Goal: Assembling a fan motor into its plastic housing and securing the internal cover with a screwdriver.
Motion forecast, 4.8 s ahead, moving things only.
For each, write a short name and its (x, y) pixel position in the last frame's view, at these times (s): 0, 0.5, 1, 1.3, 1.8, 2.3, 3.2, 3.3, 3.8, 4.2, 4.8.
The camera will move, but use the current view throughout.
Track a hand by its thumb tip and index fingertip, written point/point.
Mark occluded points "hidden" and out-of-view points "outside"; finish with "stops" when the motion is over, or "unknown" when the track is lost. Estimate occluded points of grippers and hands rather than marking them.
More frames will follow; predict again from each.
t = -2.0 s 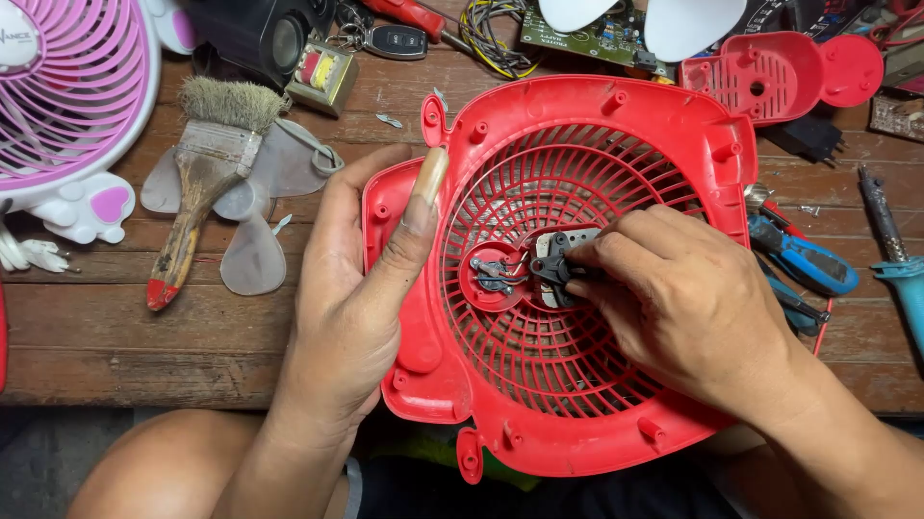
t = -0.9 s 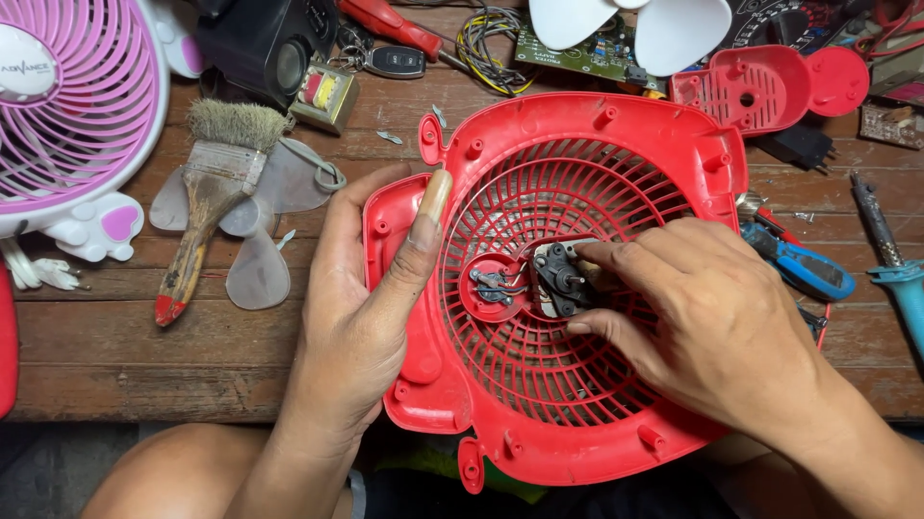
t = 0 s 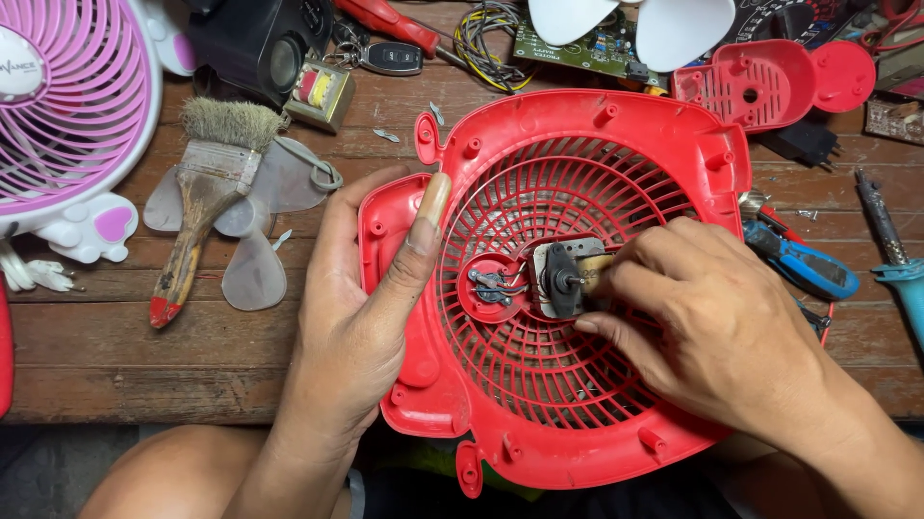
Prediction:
left hand: (427, 220)/(409, 172) (427, 223)/(409, 174) (433, 219)/(413, 176) (436, 214)/(415, 175) (432, 220)/(409, 173) (436, 217)/(412, 175) (436, 221)/(412, 177) (436, 221)/(412, 178) (438, 220)/(413, 177) (445, 223)/(345, 150) (527, 308)/(546, 310)
right hand: (578, 319)/(614, 303) (590, 283)/(579, 276) (579, 287)/(591, 288) (577, 285)/(595, 293) (584, 302)/(579, 264) (582, 336)/(624, 319) (575, 341)/(617, 303) (574, 339)/(636, 322) (572, 327)/(582, 249) (597, 301)/(620, 273) (612, 287)/(616, 272)

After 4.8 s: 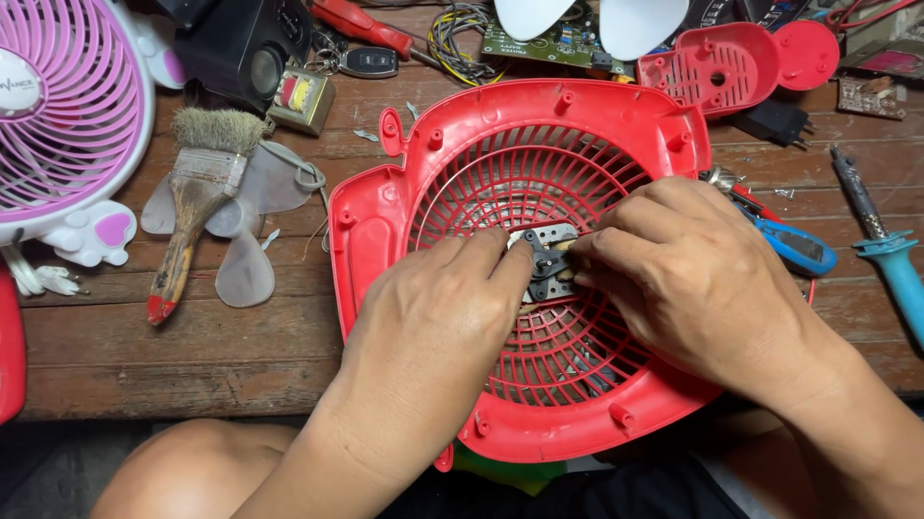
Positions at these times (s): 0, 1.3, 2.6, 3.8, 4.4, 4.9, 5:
left hand: (492, 291)/(509, 292) (494, 301)/(499, 316) (501, 312)/(507, 301) (504, 310)/(515, 273) (505, 310)/(516, 272) (544, 298)/(524, 261) (519, 276)/(504, 234)
right hand: (577, 269)/(580, 255) (567, 309)/(561, 254) (547, 291)/(530, 233) (539, 298)/(532, 222) (535, 306)/(531, 217) (627, 219)/(635, 169) (712, 136)/(719, 98)

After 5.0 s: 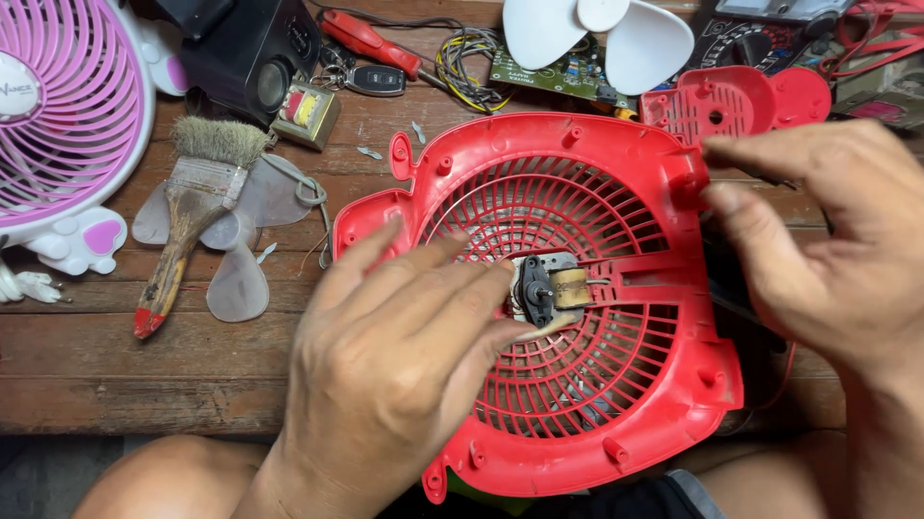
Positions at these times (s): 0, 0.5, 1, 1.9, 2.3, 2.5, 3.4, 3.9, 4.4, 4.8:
red slotted motor cover: (729, 104) (712, 112) (867, 44) (602, 235) (583, 238) (573, 260) (544, 300) (543, 294) stops
left hand: (521, 316)/(508, 274) (480, 272)/(443, 198) (499, 279)/(461, 191) (551, 347)/(495, 199) (512, 340)/(485, 198) (514, 337)/(500, 213) (458, 272)/(444, 186) (464, 284)/(442, 192) (476, 291)/(446, 195) (488, 299)/(457, 199)
right hand: (711, 181)/(718, 145) (700, 160)/(719, 116) (822, 103)/(836, 117) (674, 287)/(656, 252) (648, 279)/(652, 207) (631, 329)/(782, 126) (545, 359)/(568, 244) (541, 352)/(558, 243) (534, 352)/(557, 242) (535, 349)/(549, 236)

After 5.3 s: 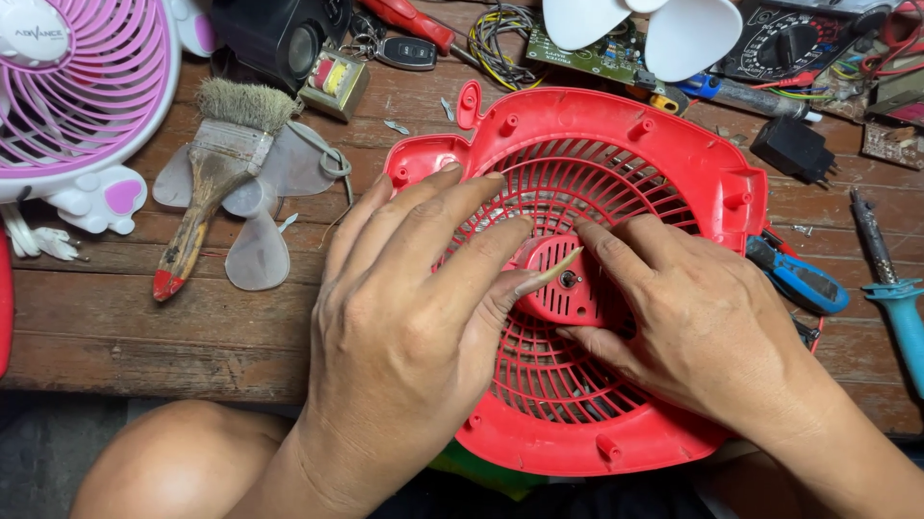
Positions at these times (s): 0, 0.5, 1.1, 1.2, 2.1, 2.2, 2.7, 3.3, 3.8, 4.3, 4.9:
red slotted motor cover: (566, 281) (555, 285) (558, 280) (561, 279) (561, 281) (561, 281) (574, 299) (587, 287) (581, 281) stops
left hand: (520, 270)/(524, 222) (529, 271)/(515, 224) (546, 282)/(521, 235) (547, 289)/(521, 234) (550, 295)/(522, 247) (543, 298)/(524, 244) (533, 291)/(552, 231) (563, 326)/(552, 262) (557, 339)/(553, 264) (554, 330)/(568, 233) (557, 335)/(558, 240)
right hand: (572, 334)/(582, 222) (575, 340)/(567, 219) (569, 332)/(573, 230) (570, 332)/(573, 224) (580, 338)/(571, 222) (575, 340)/(570, 221) (570, 339)/(578, 243) (587, 336)/(591, 223) (595, 331)/(616, 232) (597, 313)/(614, 229) (592, 324)/(612, 232)

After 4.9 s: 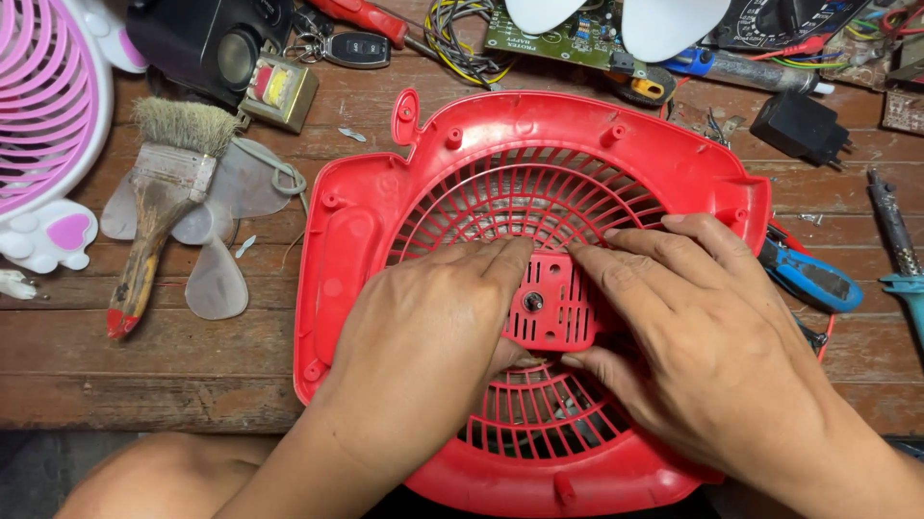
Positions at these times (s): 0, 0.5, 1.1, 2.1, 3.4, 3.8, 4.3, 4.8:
red slotted motor cover: (547, 301) (547, 307) (548, 309) (545, 312) (530, 320) (540, 312) (541, 322) (538, 321)
left hand: (527, 361)/(521, 260) (524, 362)/(496, 291) (522, 357)/(536, 265) (534, 389)/(518, 284) (537, 334)/(534, 278) (541, 380)/(537, 283) (523, 371)/(569, 275) (528, 361)/(540, 298)
right hand: (559, 354)/(578, 252) (559, 371)/(579, 258) (559, 376)/(578, 265) (560, 374)/(576, 269) (527, 339)/(539, 306) (534, 352)/(570, 286) (537, 338)/(542, 291) (527, 314)/(559, 321)

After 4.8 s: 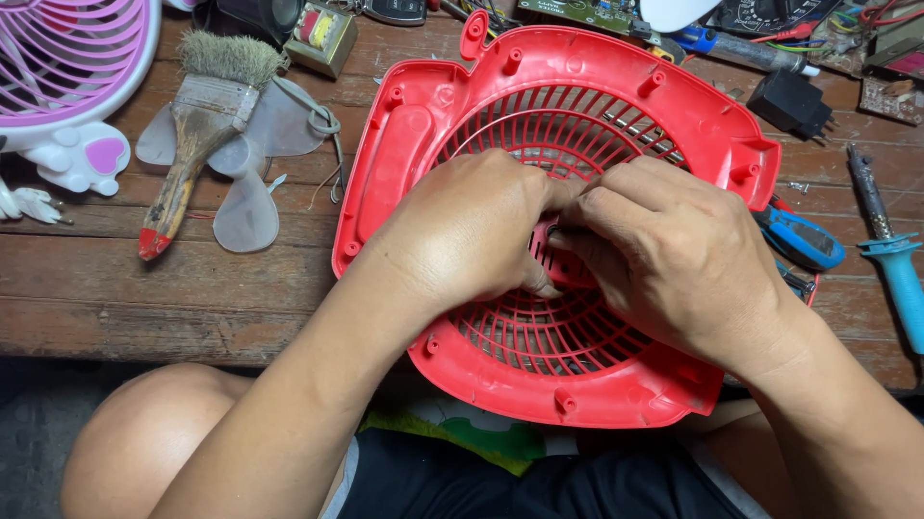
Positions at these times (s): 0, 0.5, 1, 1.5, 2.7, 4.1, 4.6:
red slotted motor cover: (560, 252) (560, 253) (561, 255) (568, 245) (573, 236) stops
left hand: (549, 290)/(563, 230) (544, 294)/(569, 221) (534, 286)/(579, 209) (546, 288)/(586, 207) (545, 302)/(584, 162) (565, 300)/(569, 195) (541, 275)/(581, 193)
right hand: (562, 224)/(590, 231) (590, 213)/(583, 229) (592, 217)/(575, 233) (604, 225)/(561, 209) (577, 287)/(607, 181) (587, 300)/(606, 187) (579, 292)/(608, 186)

